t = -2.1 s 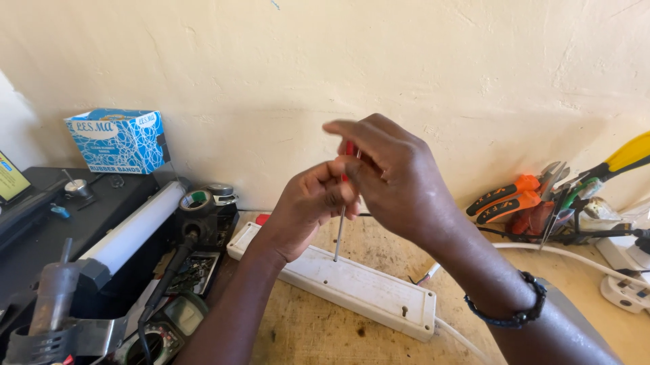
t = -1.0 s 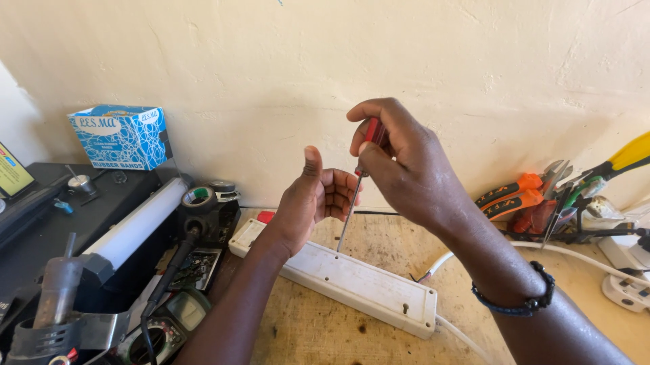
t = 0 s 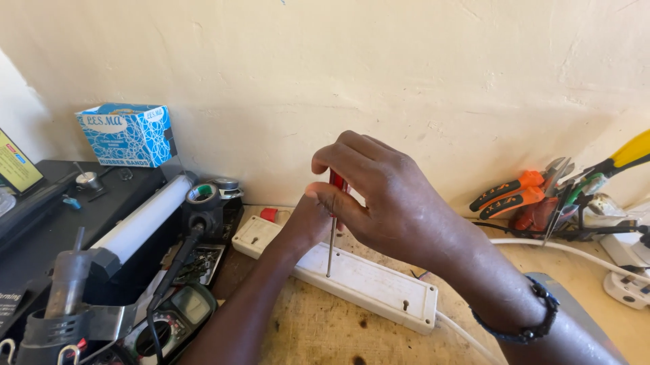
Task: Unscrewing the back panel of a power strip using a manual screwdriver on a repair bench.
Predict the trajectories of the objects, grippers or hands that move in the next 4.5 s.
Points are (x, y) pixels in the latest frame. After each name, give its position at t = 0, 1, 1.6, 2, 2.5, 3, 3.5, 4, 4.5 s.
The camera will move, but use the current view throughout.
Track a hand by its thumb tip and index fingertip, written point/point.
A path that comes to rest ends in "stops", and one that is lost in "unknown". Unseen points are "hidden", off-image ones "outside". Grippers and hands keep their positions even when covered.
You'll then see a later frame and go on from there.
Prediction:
red-handled screwdriver: (334, 215) (330, 208) (338, 210) (328, 195) (327, 209) (333, 209) (335, 222) (339, 212) (412, 149)
left hand: (347, 193)/(352, 216) (343, 196)/(346, 214) (330, 218)/(363, 202) (336, 211)/(338, 201) (338, 232)/(328, 212) (347, 219)/(333, 208) (342, 211)/(345, 214) (348, 244)/(344, 215) (315, 292)/(341, 253)
right hand: (311, 186)/(318, 173) (336, 188)/(299, 161) (346, 179)/(317, 170) (311, 204)/(287, 171) (313, 185)/(298, 152) (319, 187)/(303, 140) (338, 175)/(306, 160) (326, 186)/(309, 144) (408, 113)/(403, 79)

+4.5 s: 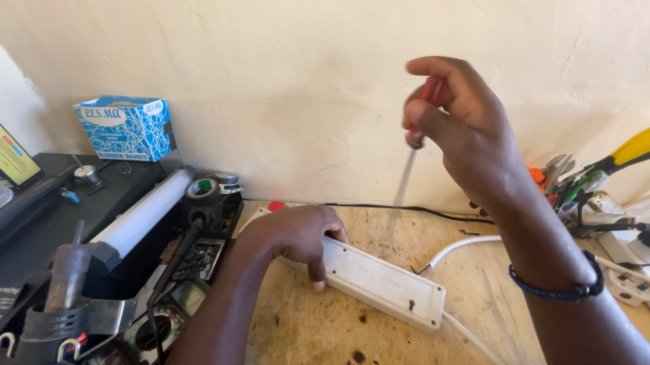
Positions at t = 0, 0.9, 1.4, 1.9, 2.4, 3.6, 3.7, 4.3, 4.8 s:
red-handled screwdriver: (415, 145) (416, 191) (422, 188) (401, 129) (383, 145) (391, 150) (391, 149) (393, 158) (390, 168)
white power strip: (341, 264) (358, 269) (364, 276) (376, 272) (382, 265) (451, 294) (449, 291) (470, 289) (473, 294)
left hand: (316, 288)/(342, 250) (334, 303)/(358, 250) (348, 311)/(364, 258) (369, 297)/(371, 255) (320, 271)/(333, 223) (371, 305)/(373, 256) (358, 291)/(369, 241) (385, 286)/(376, 232) (384, 290)/(379, 234)
right hand: (413, 108)/(408, 74) (408, 149)/(405, 129) (415, 145)/(413, 126) (400, 84)/(412, 59) (380, 104)/(386, 84) (381, 107)/(390, 98) (380, 105)/(389, 98) (382, 125)/(396, 113) (377, 140)/(389, 125)

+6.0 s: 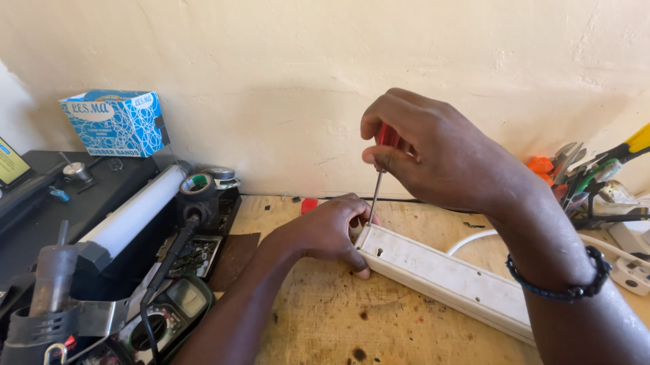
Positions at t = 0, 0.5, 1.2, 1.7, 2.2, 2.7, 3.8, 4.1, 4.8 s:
red-handled screwdriver: (382, 169) (377, 175) (368, 180) (372, 169) (371, 174) (372, 184) (374, 171) (368, 170) (378, 170)
left hand: (365, 277)/(375, 228) (362, 281)/(364, 238) (371, 212)/(375, 209) (378, 212)/(357, 211) (374, 218)/(374, 219) (386, 225)/(362, 219) (387, 215)/(359, 208) (380, 213)/(374, 210) (380, 214)/(381, 207)
right hand: (366, 153)/(371, 143) (366, 152)/(354, 152) (354, 146)/(334, 88) (363, 126)/(360, 125) (362, 130)/(346, 112) (358, 139)/(355, 120) (362, 134)/(352, 105) (363, 146)/(343, 109) (374, 133)/(356, 108)

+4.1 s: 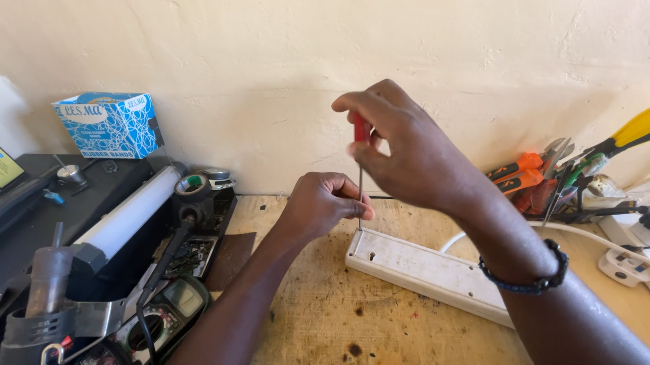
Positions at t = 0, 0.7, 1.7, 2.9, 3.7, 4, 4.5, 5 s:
red-handled screwdriver: (362, 167) (371, 167) (371, 170) (363, 185) (360, 189) (360, 192) (355, 200) (354, 194)
left hand: (374, 210)/(369, 207) (374, 211)/(375, 204) (356, 272)/(365, 237) (344, 274)/(367, 233) (346, 272)/(367, 230) (351, 250)/(372, 222) (352, 244)/(361, 240) (354, 246)/(356, 237)
right hand: (356, 144)/(335, 108) (366, 131)/(348, 107) (364, 147)/(358, 125) (370, 163)/(349, 144) (366, 168)/(346, 156) (365, 177)/(344, 165) (329, 162)/(324, 137) (351, 173)/(328, 145)

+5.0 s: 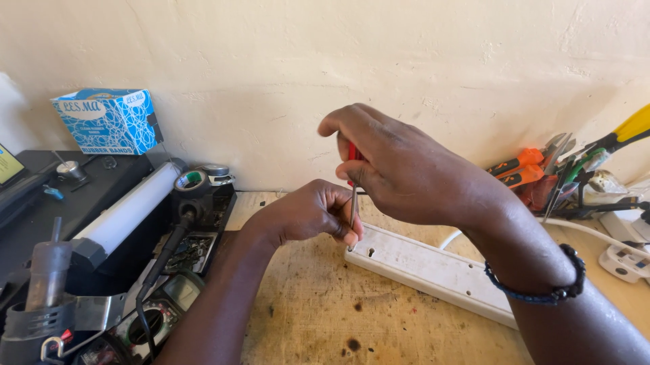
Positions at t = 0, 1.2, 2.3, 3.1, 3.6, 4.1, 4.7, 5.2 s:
left hand: (354, 243)/(356, 234) (355, 248)/(356, 235) (360, 231)/(362, 223) (359, 226)/(369, 226) (362, 240)/(360, 227) (354, 219)/(368, 216) (359, 232)/(351, 218) (359, 234)/(373, 231)
right hand: (351, 169)/(328, 141) (344, 161)/(324, 152) (349, 177)/(332, 144) (327, 159)/(346, 130) (354, 153)/(327, 151) (360, 151)/(332, 131) (367, 165)/(334, 166) (360, 159)/(332, 166)

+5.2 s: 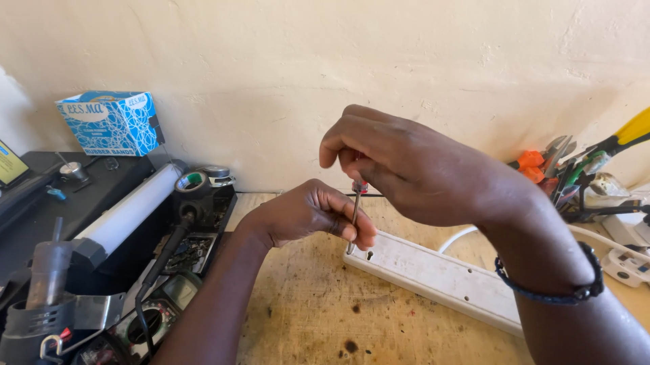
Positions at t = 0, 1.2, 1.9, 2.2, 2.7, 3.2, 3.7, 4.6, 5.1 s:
left hand: (358, 235)/(371, 233) (354, 237)/(361, 230) (358, 248)/(342, 227) (352, 247)/(365, 232) (356, 252)/(346, 231) (351, 227)/(360, 221) (364, 234)/(362, 195) (354, 233)/(360, 227) (355, 241)/(362, 230)
right hand: (357, 161)/(330, 168) (357, 166)/(324, 147) (345, 186)/(327, 159) (344, 167)/(326, 149) (332, 164)/(341, 146) (320, 188)/(328, 139) (325, 173)/(350, 136) (374, 179)/(342, 169) (369, 179)/(332, 174)

